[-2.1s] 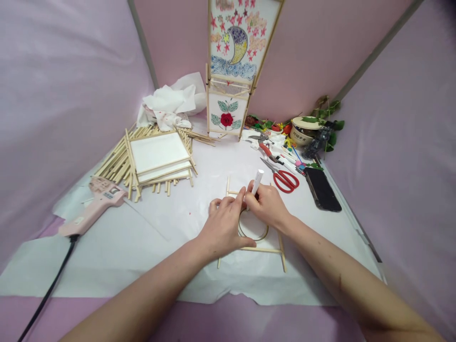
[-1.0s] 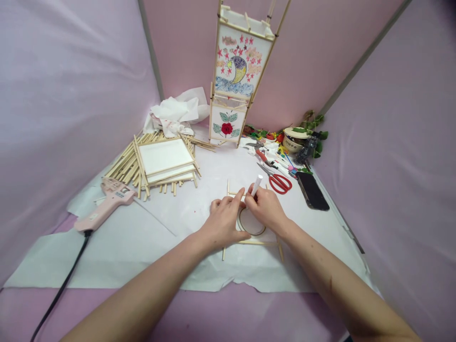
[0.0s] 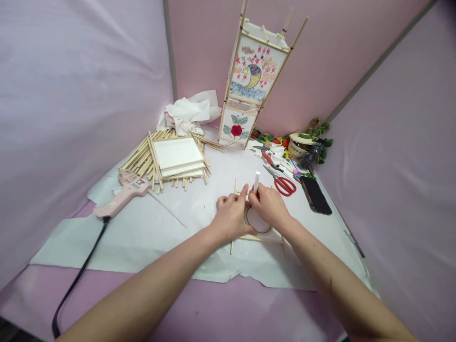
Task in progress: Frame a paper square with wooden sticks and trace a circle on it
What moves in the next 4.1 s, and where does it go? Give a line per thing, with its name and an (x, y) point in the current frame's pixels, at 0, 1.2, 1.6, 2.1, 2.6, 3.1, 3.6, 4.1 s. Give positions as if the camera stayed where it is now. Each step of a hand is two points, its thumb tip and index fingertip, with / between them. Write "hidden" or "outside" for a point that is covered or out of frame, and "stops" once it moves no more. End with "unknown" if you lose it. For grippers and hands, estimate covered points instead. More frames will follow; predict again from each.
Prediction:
white marker pen: (255, 187) (250, 189) (250, 190) (250, 190) (269, 194) (265, 204) (281, 203) (308, 211)
right hand: (252, 192)/(253, 196) (248, 194)/(249, 196) (248, 195)/(249, 197) (247, 196)/(249, 200) (261, 198)/(262, 203) (262, 213)/(266, 221) (272, 207)/(273, 215) (293, 207)/(289, 204)

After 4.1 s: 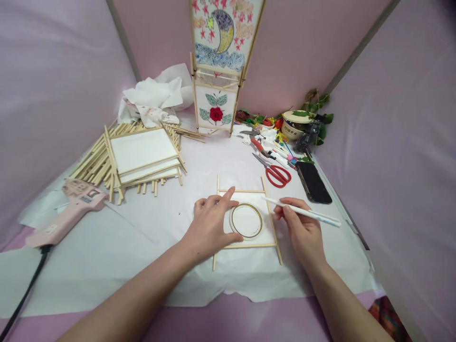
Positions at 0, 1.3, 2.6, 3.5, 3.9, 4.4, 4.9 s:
white marker pen: (302, 212) (272, 223) (271, 225) (263, 229) (260, 223) stops
gold bangle ring: (247, 220) (248, 220) (248, 222) (237, 222) stops
stick-framed paper square: (245, 219) (245, 219) (245, 219) (234, 223) stops
left hand: (241, 236)/(237, 189) (239, 235)/(241, 190) (243, 239)/(242, 190) (223, 232)/(249, 191) (223, 232)/(250, 199) (222, 228)/(247, 190) (235, 242)/(240, 191)
right hand: (283, 208)/(279, 204) (254, 236)/(257, 206) (253, 239)/(257, 211) (243, 237)/(256, 210) (244, 243)/(248, 209) (244, 241)/(245, 209) (245, 238)/(246, 210)

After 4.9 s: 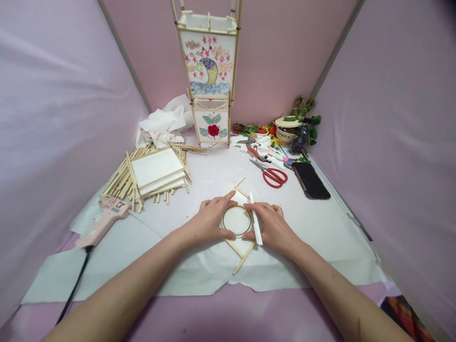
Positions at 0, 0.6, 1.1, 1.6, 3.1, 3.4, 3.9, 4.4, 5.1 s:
white marker pen: (255, 219) (253, 230) (265, 197) (247, 204) (242, 185) (270, 205) (254, 217) (252, 218) (255, 192)
left hand: (236, 238)/(237, 193) (229, 237)/(244, 193) (229, 236)/(242, 195) (228, 235)/(243, 198) (229, 236)/(241, 198) (229, 237)/(240, 189) (229, 237)/(241, 192) (230, 234)/(225, 209) (232, 238)/(226, 214)
right hand: (245, 234)/(244, 209) (243, 232)/(248, 213) (248, 197)/(246, 202) (237, 210)/(239, 211) (241, 190)/(231, 191) (259, 215)/(256, 203) (239, 235)/(243, 214) (240, 232)/(245, 219) (249, 195)/(245, 197)

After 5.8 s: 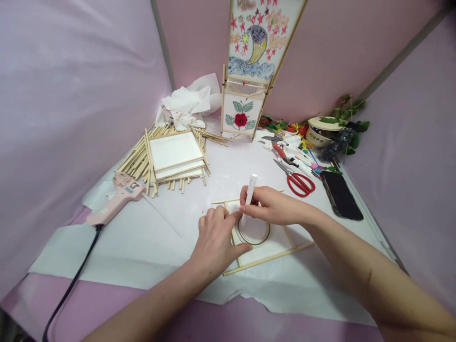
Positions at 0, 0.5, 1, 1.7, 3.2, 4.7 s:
white marker pen: (249, 198) (244, 199) (242, 200) (238, 199) stops
left hand: (248, 246)/(244, 217) (249, 246)/(241, 222) (249, 246)/(240, 223) (249, 246)/(238, 228) (248, 247)/(239, 226) (246, 245)/(237, 221)
right hand: (243, 210)/(243, 212) (240, 211)/(241, 212) (238, 210)/(240, 212) (234, 207)/(236, 208) stops

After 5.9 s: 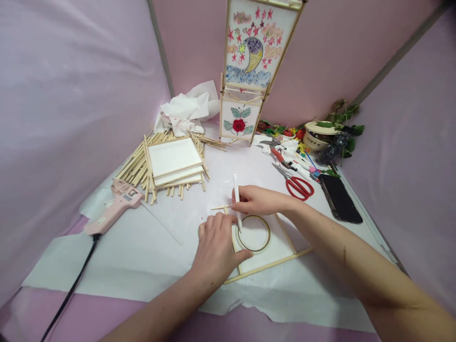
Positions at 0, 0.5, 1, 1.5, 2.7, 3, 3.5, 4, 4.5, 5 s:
white marker pen: (237, 201) (239, 199) (244, 201) (243, 203) (246, 197) (247, 195) (251, 194) (256, 193) (260, 192) (261, 192)
left hand: (246, 249)/(237, 226) (245, 249)/(239, 226) (246, 250)/(239, 227) (245, 250)/(239, 228) (246, 251)/(238, 227) (245, 250)/(239, 227) (245, 248)/(238, 227) (244, 248)/(238, 227) (244, 246)/(239, 227) (246, 248)/(245, 219)
right hand: (235, 208)/(237, 208) (237, 206)/(237, 206) (240, 209)/(242, 209) (240, 212)/(243, 212) (242, 205)/(244, 206) (243, 203)/(246, 203) (247, 200)/(249, 201) (251, 198)/(253, 199) (255, 197)/(257, 199) (256, 197)/(257, 199)

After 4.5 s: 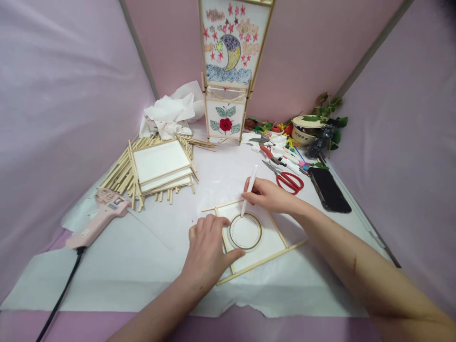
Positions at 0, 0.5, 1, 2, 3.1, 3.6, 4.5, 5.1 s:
white marker pen: (249, 191) (249, 191) (254, 192) (291, 200) (272, 233) (337, 213) (296, 234) (289, 233)
gold bangle ring: (245, 231) (245, 231) (245, 231) (245, 230) (249, 227) (311, 206) (301, 208) (301, 208)
stick-framed paper square: (249, 233) (249, 233) (249, 233) (250, 233) (251, 231) (253, 235) (241, 228) (238, 229)
left hand: (236, 246)/(229, 228) (238, 248)/(236, 219) (238, 248)/(236, 219) (239, 247)/(236, 219) (243, 245)/(231, 216) (244, 251)/(228, 230) (241, 269)/(230, 226) (251, 278)/(234, 230)
right hand: (244, 196)/(246, 197) (244, 196)/(246, 197) (248, 196)/(250, 196) (277, 201)/(278, 206) (254, 246)/(261, 216) (309, 217)/(329, 198) (285, 231)/(276, 217) (267, 226)/(263, 226)

